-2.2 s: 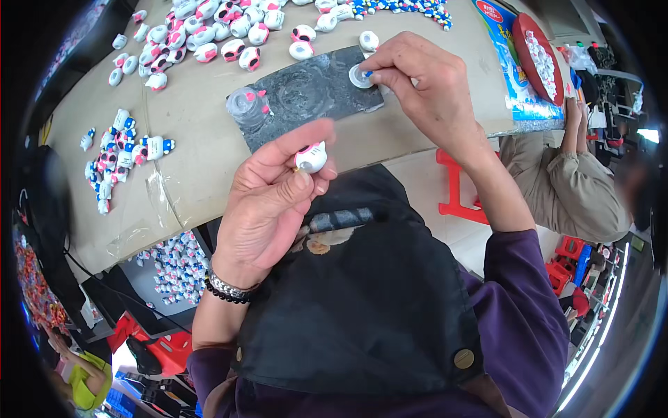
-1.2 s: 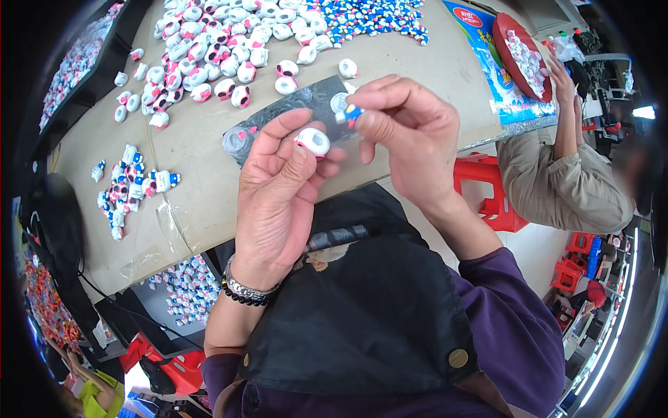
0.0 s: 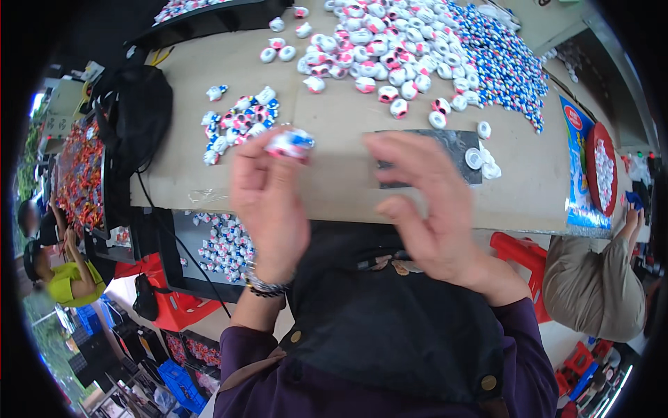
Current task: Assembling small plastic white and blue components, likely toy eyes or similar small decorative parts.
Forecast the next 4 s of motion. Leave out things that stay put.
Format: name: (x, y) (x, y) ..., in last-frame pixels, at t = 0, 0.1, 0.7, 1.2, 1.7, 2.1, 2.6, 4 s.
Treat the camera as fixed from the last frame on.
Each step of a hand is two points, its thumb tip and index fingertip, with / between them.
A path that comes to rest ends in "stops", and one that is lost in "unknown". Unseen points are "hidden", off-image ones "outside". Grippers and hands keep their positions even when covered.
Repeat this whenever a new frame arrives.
white toy cat head: (284, 145) (208, 131) hidden hidden hidden hidden hidden hidden
small blue toy body: (302, 140) (218, 126) hidden hidden hidden hidden hidden hidden
bunch of assembled toy cats: (238, 122) (238, 122) (238, 122) (218, 136) (209, 124) (215, 118) (219, 107) (230, 118)
left hand: (290, 153)/(278, 130) (205, 136)/(203, 119) (194, 71)/(225, 65) (197, 52)/(218, 58) (156, 95)/(173, 84) (182, 118)/(193, 116) (175, 93)/(191, 90) (104, 77)/(127, 61)
right hand: (376, 205)/(376, 137) (314, 213)/(304, 136) (254, 156)/(248, 99) (215, 151)/(206, 95) (218, 140)/(217, 89) (215, 102)/(224, 73) (213, 77)/(220, 74) (185, 66)/(201, 57)

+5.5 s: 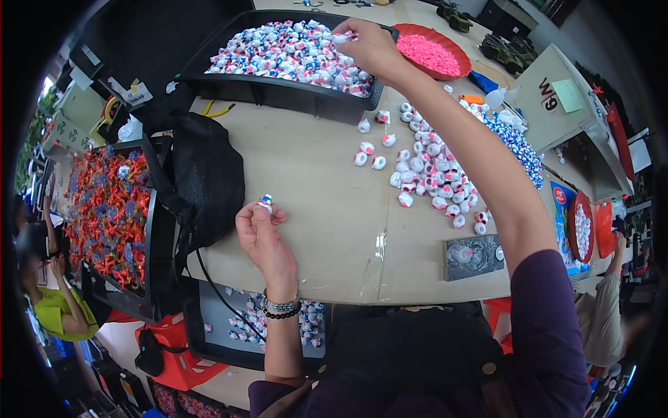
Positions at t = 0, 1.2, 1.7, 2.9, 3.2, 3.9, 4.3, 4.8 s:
assembled toy cat figure: (265, 205) (311, 206) stops
handful of white toy cat heads: hidden hidden (394, 188) (446, 286) (450, 289) (448, 293) (449, 279) (453, 291)
white toy cat head: hidden hidden hidden (465, 263) (466, 271) (464, 278) (466, 260) (468, 273)
left hand: (256, 208)/(261, 204) (411, 216)/(397, 173) (403, 197)/(395, 173) (443, 259)/(456, 243) (443, 260)/(456, 255) (444, 270)/(457, 266) (450, 258)/(456, 245) (451, 271)/(461, 256)
right hand: (333, 49)/(332, 39) (535, 238)/(534, 234) (524, 222)/(526, 216) (514, 245)/(513, 236) (510, 244)/(508, 237) (524, 243)/(523, 237) (522, 246)/(522, 236) (510, 249)/(510, 242)

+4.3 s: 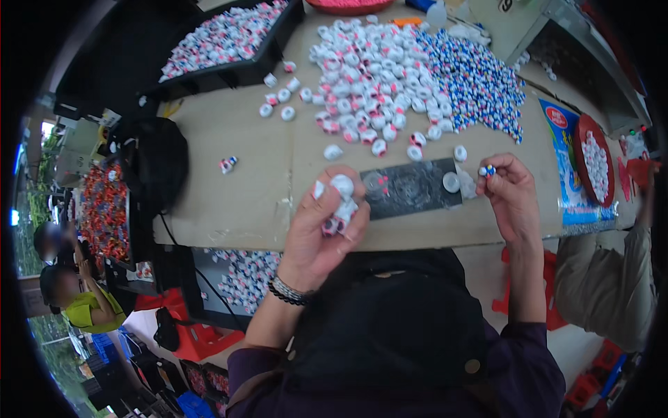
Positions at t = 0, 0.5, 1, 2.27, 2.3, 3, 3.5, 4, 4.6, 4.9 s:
handful of white toy cat heads: (338, 214) (354, 232) (378, 237) (410, 233) (409, 233) (331, 217) (278, 206) (335, 228) (362, 241) (383, 239)
white toy cat head: (342, 186) (356, 207) (390, 217) (422, 218) (420, 219) (232, 187) (241, 169) stops
small blue toy body: (487, 171) (464, 181) (454, 186) (434, 219) (432, 220) (239, 174) (247, 163) stops
white toy cat head: hidden hidden hidden hidden hidden hidden (268, 188) (332, 202) (362, 220) (388, 209)
left hand: (327, 187)/(348, 173) (342, 205)/(368, 188) (381, 219)/(398, 205) (432, 228)/(427, 209) (431, 229)/(426, 210) (241, 183)/(230, 175) (262, 177)/(280, 170) (313, 192)/(342, 200) (355, 210)/(372, 209) (368, 196)/(403, 203)
right hand: (487, 176)/(484, 162) (472, 182)/(469, 171) (461, 189)/(460, 184) (437, 219)/(439, 213) (436, 220)/(437, 213) (568, 242)/(399, 186) (587, 325)/(538, 258) (482, 126)/(487, 112) (490, 131)/(490, 124) (488, 153)/(481, 142)

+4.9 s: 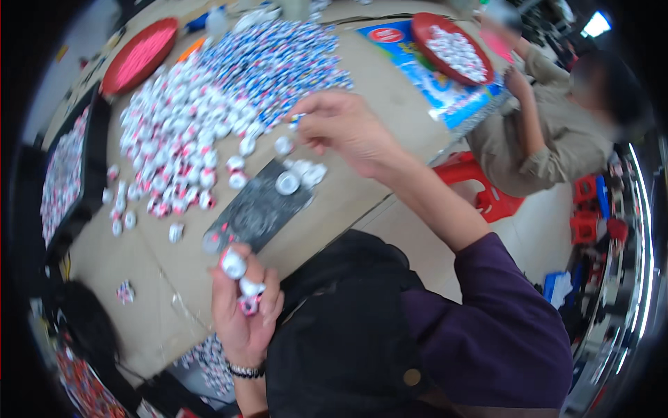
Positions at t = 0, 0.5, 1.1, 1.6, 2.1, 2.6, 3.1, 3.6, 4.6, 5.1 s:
handful of white toy cat heads: (248, 293) (253, 290) (261, 307) (265, 302) (270, 286) (268, 278) (269, 279) (273, 293) (247, 311) (235, 319)
white toy cat head: (233, 263) (235, 258) (248, 283) (254, 276) (260, 257) (258, 246) (259, 245) (268, 263) (143, 301) (136, 310)
small blue toy body: (295, 120) (277, 171) (282, 183) (280, 190) (276, 190) (269, 193) (258, 246) (266, 264) (143, 294) (134, 305)
small blue toy body: hidden hidden hidden hidden hidden hidden hidden hidden (320, 110) (291, 179)
left hand: (207, 266)/(242, 247) (229, 261)/(243, 234) (246, 280)/(255, 263) (245, 272)/(264, 258) (250, 253)/(267, 240) (244, 243)/(263, 225) (245, 244)/(266, 227) (251, 254)/(268, 251) (140, 303)/(134, 299) (204, 295)/(218, 269)
right hand: (296, 128)/(284, 122) (291, 158)/(279, 158) (296, 171)/(288, 166) (297, 177)/(289, 173) (300, 177)/(292, 178) (290, 185)/(284, 179) (280, 227)/(275, 223) (292, 255)/(284, 251) (320, 114)/(316, 104) (299, 175)/(290, 167)

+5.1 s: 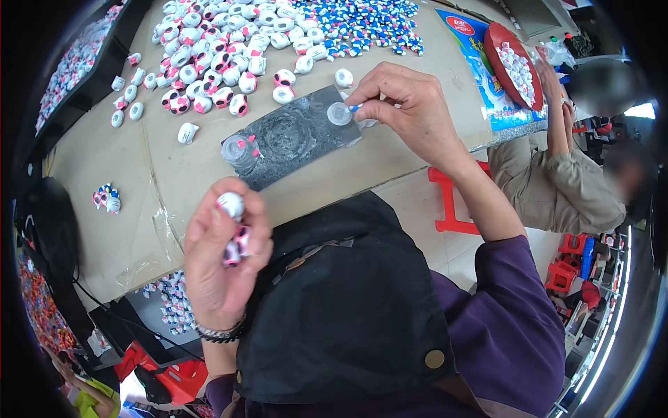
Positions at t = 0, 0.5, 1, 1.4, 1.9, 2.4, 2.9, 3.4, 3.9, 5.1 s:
handful of white toy cat heads: (237, 245) (278, 230) (290, 210) (276, 192) (248, 214) (223, 236) (194, 262) (237, 235) (264, 245) (295, 214)
white toy cat head: (230, 206) (280, 181) (297, 167) (302, 169) (282, 190) (133, 200) (119, 161) stops
small blue toy body: (354, 109) (337, 115) (343, 109) (317, 157) (295, 184) (136, 190) (118, 162) stops
white toy cat head: hidden hidden hidden hidden hidden hidden (201, 220) (251, 194) (267, 200) (300, 161)
small blue toy body: hidden hidden hidden hidden hidden hidden (365, 62) (387, 57) (346, 111) (332, 143)
left hand: (209, 203)/(235, 178) (254, 171)/(298, 152) (291, 170)/(297, 150) (310, 176)/(294, 154) (291, 193)/(278, 172) (137, 201)/(127, 195) (189, 223)/(182, 183) (209, 195)/(238, 163) (241, 204)/(280, 180) (293, 167)/(299, 153)
right hand: (359, 110)/(354, 97) (354, 113)/(345, 106) (345, 113)/(339, 102) (321, 159)/(320, 150) (304, 181)/(295, 170) (360, 57)/(354, 46) (373, 62)/(375, 58) (388, 59)/(382, 53) (357, 113)/(351, 102) (330, 146)/(337, 138)

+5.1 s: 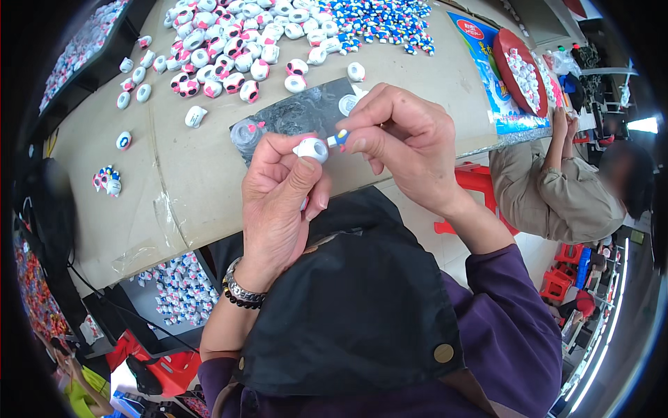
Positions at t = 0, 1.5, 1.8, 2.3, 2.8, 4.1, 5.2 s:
handful of white toy cat heads: (304, 203) hidden hidden (150, 197) (316, 149) (296, 175) (315, 151)
white toy cat head: (311, 150) (111, 194) (121, 175) stops
small blue toy body: (339, 137) (123, 168) stops
small blue toy body: hidden hidden hidden hidden (370, 109) (355, 108) (332, 149)
left hand: (305, 154)/(311, 142) (169, 155)/(167, 149) (136, 164)/(120, 168) (134, 179)/(133, 159) (331, 142)/(351, 136) (297, 191)/(301, 146) (326, 167)/(307, 140)
right hand: (344, 136)/(351, 129) (424, 44)/(434, 27) (409, 46)/(405, 29) (441, 56)/(433, 39) (375, 115)/(368, 92) (367, 111)/(363, 105) (340, 147)/(339, 137)

